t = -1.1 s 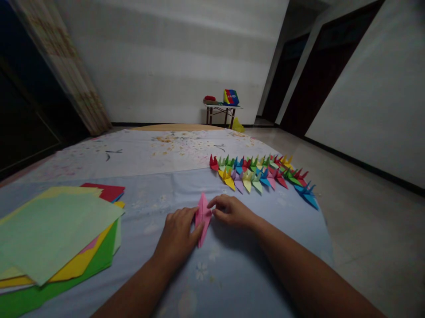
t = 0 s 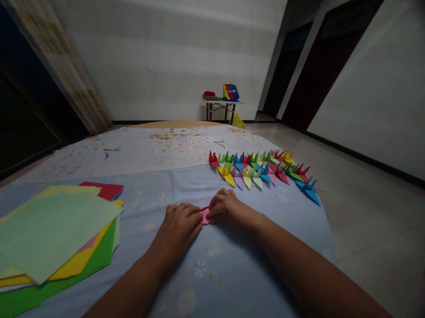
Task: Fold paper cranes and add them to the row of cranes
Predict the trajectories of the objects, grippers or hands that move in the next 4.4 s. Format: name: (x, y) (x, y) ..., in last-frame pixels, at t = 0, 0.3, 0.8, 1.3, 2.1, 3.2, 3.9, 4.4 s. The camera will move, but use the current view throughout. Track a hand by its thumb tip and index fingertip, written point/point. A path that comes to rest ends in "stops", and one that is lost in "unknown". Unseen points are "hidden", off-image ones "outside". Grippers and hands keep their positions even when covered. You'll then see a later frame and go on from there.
left hand: (201, 224)/(205, 220) (202, 223)/(202, 225) (203, 218)/(199, 224) (203, 217)/(199, 223) (201, 217)/(198, 219) (194, 220)/(195, 210) (195, 215)/(197, 210) (197, 200)/(198, 202)
right hand: (209, 223)/(206, 219) (209, 223)/(208, 218) (207, 216)/(210, 215) (207, 217)/(209, 215) (207, 216)/(211, 206) (218, 207)/(218, 198) (212, 215)/(208, 203) (214, 210)/(208, 189)

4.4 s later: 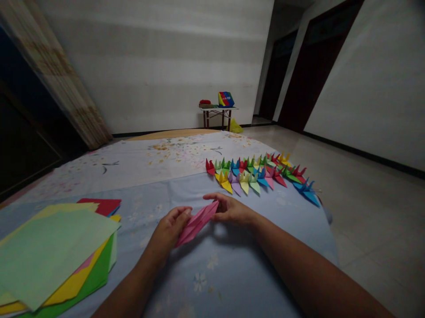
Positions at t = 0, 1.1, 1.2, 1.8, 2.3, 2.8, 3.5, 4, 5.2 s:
pink folded origami paper: (199, 222) (198, 214) stops
left hand: (193, 211)/(195, 212) (198, 215)/(197, 215) (199, 215)/(197, 216) (198, 217)/(199, 215) (199, 219)/(201, 213) (203, 222)/(201, 212) (193, 213)/(189, 205) (197, 213)/(193, 211) (201, 220)/(202, 219)
right hand: (211, 220)/(205, 198) (202, 213)/(205, 212) (202, 213)/(205, 213) (200, 216)/(201, 217) (200, 217)/(202, 213) (201, 216)/(203, 211) (204, 209)/(207, 208) (202, 212)/(206, 210) (204, 215)/(205, 213)

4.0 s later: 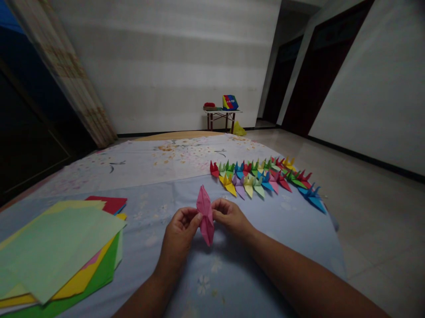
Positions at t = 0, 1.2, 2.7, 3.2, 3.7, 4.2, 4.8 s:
pink folded origami paper: (205, 216) (204, 213) (202, 219) (206, 227) (209, 232) stops
left hand: (203, 214)/(198, 212) (206, 222)/(207, 220) (201, 214)/(192, 207) (205, 222)/(200, 218) (204, 236)/(211, 229) (204, 238)/(213, 224) (203, 239)/(213, 225)
right hand: (208, 213)/(211, 211) (208, 216)/(210, 214) (205, 217)/(209, 215) (207, 219)/(208, 211) (209, 225)/(210, 220) (209, 224)/(207, 218) (210, 226)/(207, 212)

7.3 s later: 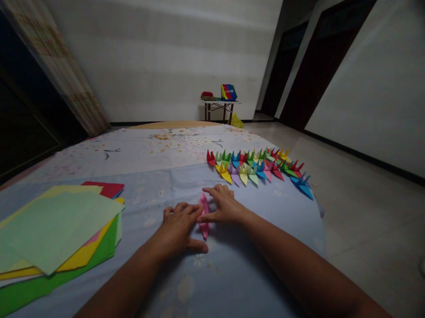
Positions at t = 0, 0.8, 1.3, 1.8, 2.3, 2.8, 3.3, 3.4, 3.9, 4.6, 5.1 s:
left hand: (205, 250)/(205, 210) (207, 245)/(205, 209) (208, 230)/(207, 208) (205, 224)/(208, 209) (204, 228)/(208, 210) (203, 229)/(205, 210) (206, 228)/(207, 209) (202, 226)/(206, 210) (196, 222)/(203, 211) (202, 213)/(204, 213) (204, 210)/(202, 212)
right hand: (200, 222)/(202, 189) (207, 215)/(209, 197) (206, 206)/(210, 214) (206, 209)/(210, 207) (205, 208)/(204, 200) (206, 210)/(202, 201) (210, 216)/(204, 211) (210, 218)/(204, 213) (209, 213)/(206, 211) (210, 209)/(209, 209) (208, 206)/(210, 209)

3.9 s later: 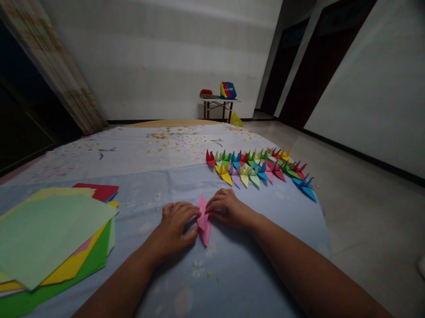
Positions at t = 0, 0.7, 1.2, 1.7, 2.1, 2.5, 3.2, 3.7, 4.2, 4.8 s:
left hand: (194, 227)/(203, 215) (201, 218)/(203, 217) (203, 214)/(201, 216) (203, 215)/(200, 217) (201, 212)/(200, 218) (201, 212)/(199, 219) (200, 214)/(203, 206) (201, 214)/(205, 208) (202, 227)/(206, 216) (202, 228)/(206, 219)
right hand: (208, 217)/(205, 215) (210, 213)/(208, 213) (208, 210)/(209, 213) (208, 210)/(210, 214) (208, 210)/(210, 213) (207, 211)/(209, 212) (206, 211)/(209, 210) (207, 211)/(205, 203) stops

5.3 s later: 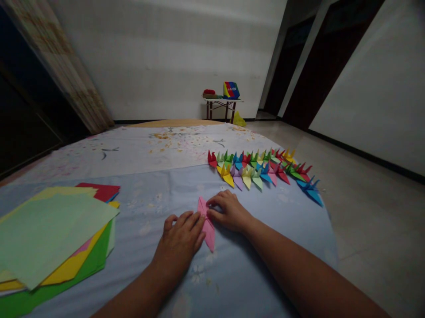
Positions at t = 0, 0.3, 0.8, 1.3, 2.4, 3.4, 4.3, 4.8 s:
pink folded origami paper: (207, 223) (207, 222) (207, 222) (208, 222) (207, 221) (193, 218) (201, 227) (202, 229)
left hand: (202, 232)/(208, 219) (202, 231)/(208, 220) (201, 232)/(208, 222) (200, 234)/(208, 221) (210, 238)/(212, 221) (194, 208)/(191, 206) (194, 220)/(199, 215) (195, 233)/(202, 227)
right hand: (209, 213)/(207, 206) (209, 210)/(209, 207) (208, 210)/(209, 205) (207, 208)/(210, 204) (206, 190)/(212, 192) (202, 219)/(191, 205) (205, 225)/(199, 224) (208, 231)/(203, 228)

